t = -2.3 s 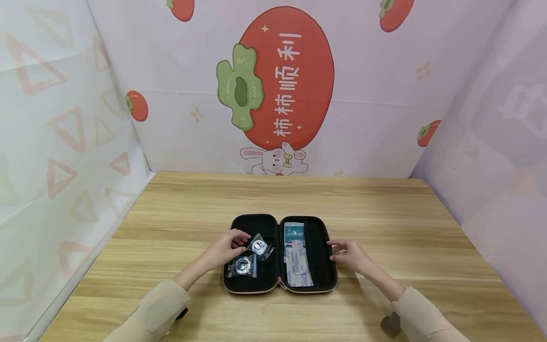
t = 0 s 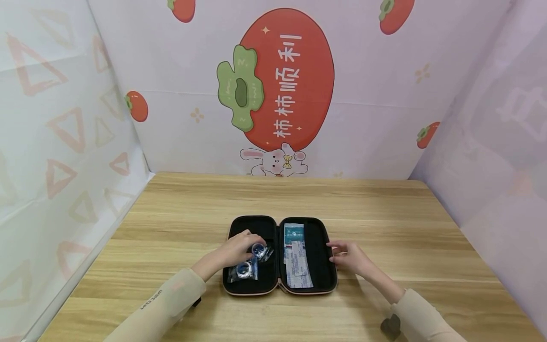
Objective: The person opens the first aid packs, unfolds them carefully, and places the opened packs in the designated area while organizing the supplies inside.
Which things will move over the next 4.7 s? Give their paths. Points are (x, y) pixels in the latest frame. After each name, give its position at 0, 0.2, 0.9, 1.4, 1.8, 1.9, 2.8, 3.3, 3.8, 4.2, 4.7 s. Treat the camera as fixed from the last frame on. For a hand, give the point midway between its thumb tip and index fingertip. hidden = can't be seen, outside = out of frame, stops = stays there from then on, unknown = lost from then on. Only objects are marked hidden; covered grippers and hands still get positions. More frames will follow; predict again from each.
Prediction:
tape roll in clear wrapper: (259, 250) (258, 249) (254, 251) (254, 247) (255, 244) (255, 244) (255, 238) (253, 233) stops
left hand: (259, 252) (259, 252) (255, 253) (256, 249) (256, 245) (256, 244) (254, 242) (254, 236) (251, 236) (249, 242) (247, 257)

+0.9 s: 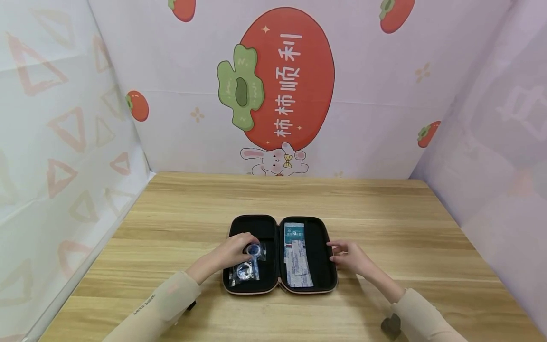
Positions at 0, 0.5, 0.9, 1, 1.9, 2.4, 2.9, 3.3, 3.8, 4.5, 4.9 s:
tape roll in clear wrapper: (255, 250) (254, 246) (255, 243) (255, 243) (255, 238) (254, 232) stops
left hand: (255, 252) (256, 248) (256, 244) (256, 244) (255, 241) (254, 235) (252, 235) (249, 242) (247, 256) (247, 269) (245, 269)

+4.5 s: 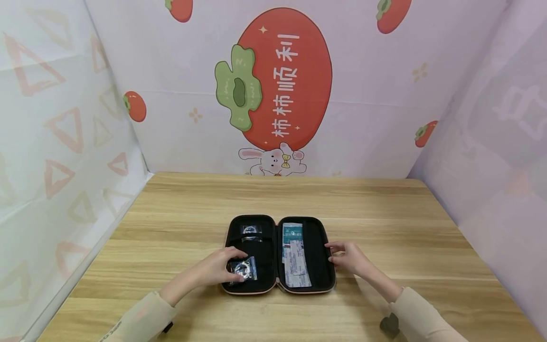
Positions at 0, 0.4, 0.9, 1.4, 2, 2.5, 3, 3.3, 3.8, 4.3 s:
tape roll in clear wrapper: (242, 270) (242, 269) (241, 268) (243, 259) (248, 247) (251, 250) (251, 253) (251, 254) (250, 259) (249, 265)
left hand: (245, 269) (243, 269) (243, 267) (244, 256) (249, 245) (251, 247) (251, 250) (250, 252) (250, 258) (248, 261)

